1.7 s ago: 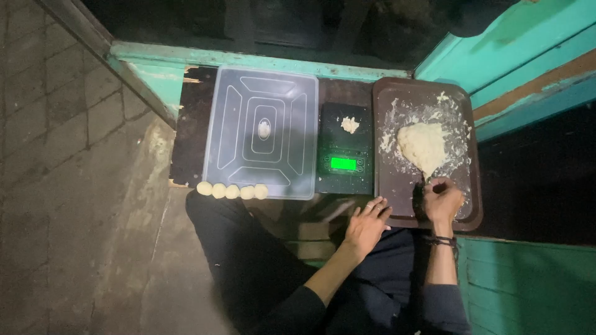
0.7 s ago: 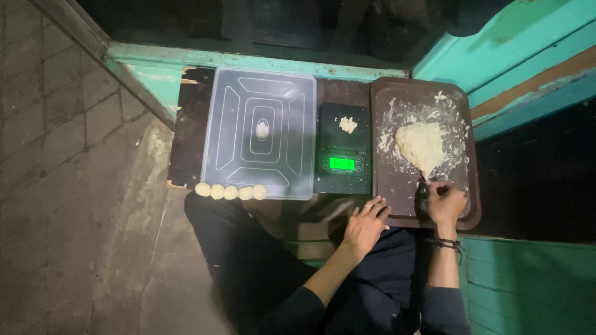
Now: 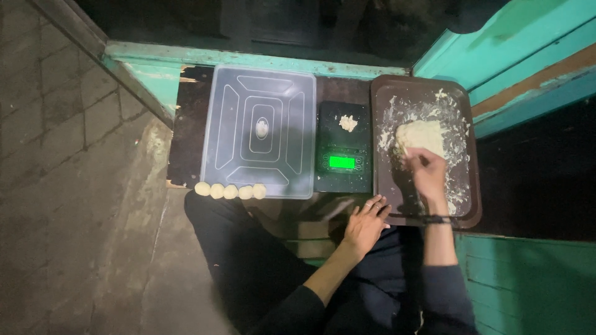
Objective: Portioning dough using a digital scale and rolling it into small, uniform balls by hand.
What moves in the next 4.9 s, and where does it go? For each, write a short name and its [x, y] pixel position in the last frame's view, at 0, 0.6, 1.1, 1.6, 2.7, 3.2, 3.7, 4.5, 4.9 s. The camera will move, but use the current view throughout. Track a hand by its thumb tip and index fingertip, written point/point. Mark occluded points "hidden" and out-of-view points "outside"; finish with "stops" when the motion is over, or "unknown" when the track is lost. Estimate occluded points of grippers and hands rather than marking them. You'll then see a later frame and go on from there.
left hand: [388, 226]/[390, 207] [387, 227]/[385, 218] [387, 228]/[390, 209] [389, 227]/[391, 208] [386, 227]/[386, 218] [387, 228]/[383, 217] [389, 227]/[387, 213] [386, 226]/[388, 207] [387, 226]/[390, 205]
right hand: [409, 154]/[404, 150] [359, 128]/[355, 127] [422, 150]/[430, 148] [422, 180]/[437, 170] [362, 117]/[366, 109] [368, 120]/[364, 111] [361, 127]/[359, 126] [391, 117]/[382, 113] [402, 112]/[393, 119]

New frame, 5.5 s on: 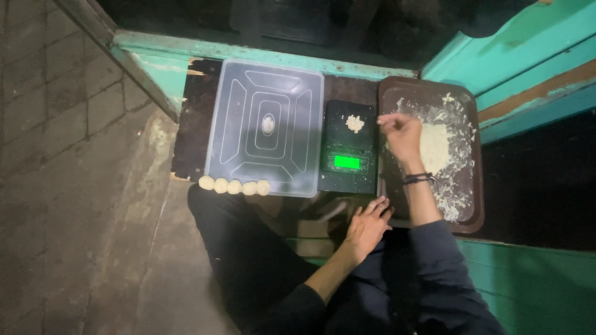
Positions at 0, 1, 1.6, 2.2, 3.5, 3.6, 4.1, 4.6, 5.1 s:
left hand: [389, 227]/[393, 209] [391, 228]/[393, 210] [393, 229]/[396, 210] [393, 229]/[395, 210] [390, 231]/[390, 221] [389, 232]/[387, 222] [386, 231]/[386, 218] [374, 235]/[376, 219] [362, 219]/[366, 211]
right hand: [385, 124]/[379, 120] [419, 164]/[432, 162] [430, 184]/[438, 180] [437, 188]/[435, 186] [369, 132]/[372, 132] [366, 131]/[364, 131] [385, 104]/[385, 96] [349, 129]/[349, 110] [366, 126]/[364, 117]

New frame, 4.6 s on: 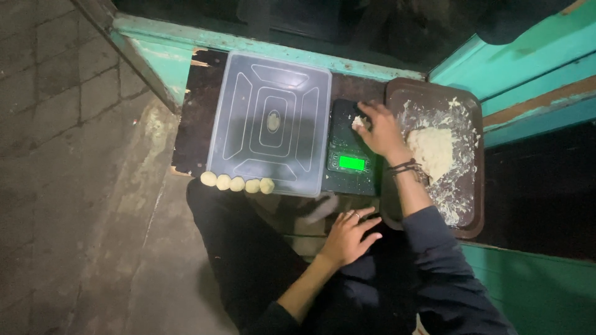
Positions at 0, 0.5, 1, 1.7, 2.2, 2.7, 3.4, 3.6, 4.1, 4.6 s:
small dough portion: [359, 123] [374, 119] [356, 168] hidden hidden hidden [371, 149] [365, 126] stops
left hand: [380, 235]/[382, 219] [369, 218]/[373, 210] [342, 141]/[364, 135] [333, 175]/[366, 161] [300, 186]/[357, 168] [296, 196]/[339, 176] [308, 209]/[319, 204] [324, 227]/[332, 224] [321, 223]/[324, 220] [319, 222]/[323, 220]
right hand: [356, 126]/[358, 107] [374, 124]/[372, 115] [373, 182]/[380, 134] [334, 230]/[349, 209] [334, 241]/[369, 211] [345, 264]/[333, 213] [363, 152]/[362, 145] [372, 129]/[370, 116] outside [476, 92]/[478, 83]

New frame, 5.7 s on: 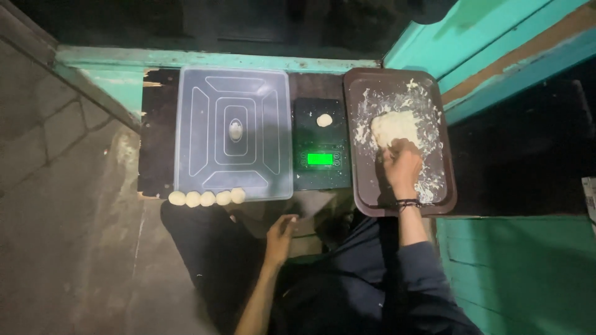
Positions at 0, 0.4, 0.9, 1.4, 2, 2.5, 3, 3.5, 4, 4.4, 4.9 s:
small dough portion: [324, 120] [324, 120] [324, 120] [320, 122] [301, 170] [319, 176] [325, 177] [302, 187] [320, 128] [314, 124] [314, 124]
left hand: [294, 218]/[298, 216] [295, 218]/[297, 216] [293, 218]/[296, 216] [288, 219]/[292, 216] [304, 168]/[304, 155] [312, 173]/[320, 157] [317, 179]/[323, 156] [290, 173]/[293, 153] [292, 196]/[308, 187] [298, 221]/[303, 220] [296, 220]/[299, 220]
right hand: [386, 152]/[394, 148] [390, 151]/[392, 147] [381, 129]/[370, 130] [318, 128]/[325, 118] [308, 170]/[309, 168] [342, 166]/[341, 162] [334, 174]/[333, 162] [323, 189]/[323, 176] [319, 136]/[317, 127] [351, 93]/[350, 96] [329, 105]/[333, 98]

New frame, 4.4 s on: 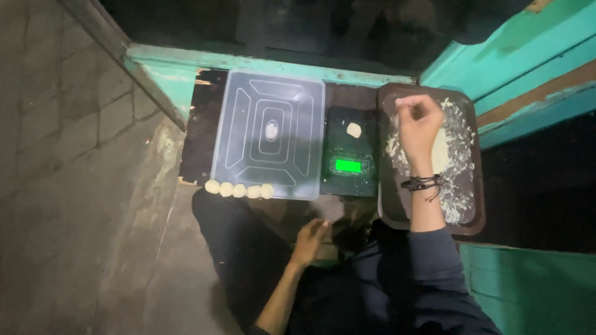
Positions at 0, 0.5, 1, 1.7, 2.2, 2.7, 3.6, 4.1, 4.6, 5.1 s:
small dough portion: [354, 130] [354, 130] [352, 132] [277, 191] stops
small dough portion: hidden hidden hidden hidden hidden hidden [412, 184] [351, 125] stops
left hand: [326, 223]/[330, 223] [324, 222]/[326, 223] [321, 221]/[321, 220] [312, 222]/[316, 220] [298, 215]/[302, 214] [388, 234]/[385, 208] [400, 229]/[396, 204] [391, 229]/[386, 215] [393, 227]/[391, 205] [398, 230]/[394, 206]
right hand: [395, 104]/[395, 106] [371, 114]/[375, 108] [354, 139]/[351, 129] [281, 195]/[280, 189] [287, 197]/[284, 182] [425, 173]/[444, 161] [412, 190]/[415, 177] [359, 130]/[359, 116] [379, 115]/[377, 113] [425, 177]/[436, 178]

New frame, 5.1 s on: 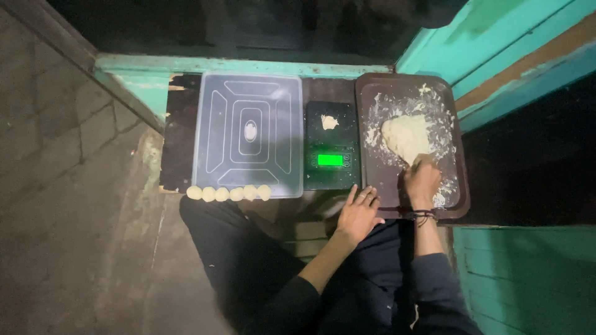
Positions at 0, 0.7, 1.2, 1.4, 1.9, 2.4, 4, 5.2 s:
small dough scrap: hidden [423, 166] [352, 130] [329, 124] hidden hidden hidden hidden
left hand: [383, 222]/[377, 199] [382, 221]/[377, 197] [380, 219]/[377, 201] [353, 206]/[362, 184] [379, 221]/[376, 201] [382, 224]/[376, 200] [365, 215]/[371, 204] [380, 222]/[375, 199]
right hand: [406, 167]/[417, 168] [428, 167]/[424, 156] [359, 133]/[359, 115] [334, 126]/[334, 120] [379, 121]/[377, 114] [413, 169]/[416, 161] [341, 127]/[333, 118] [407, 169]/[408, 166]

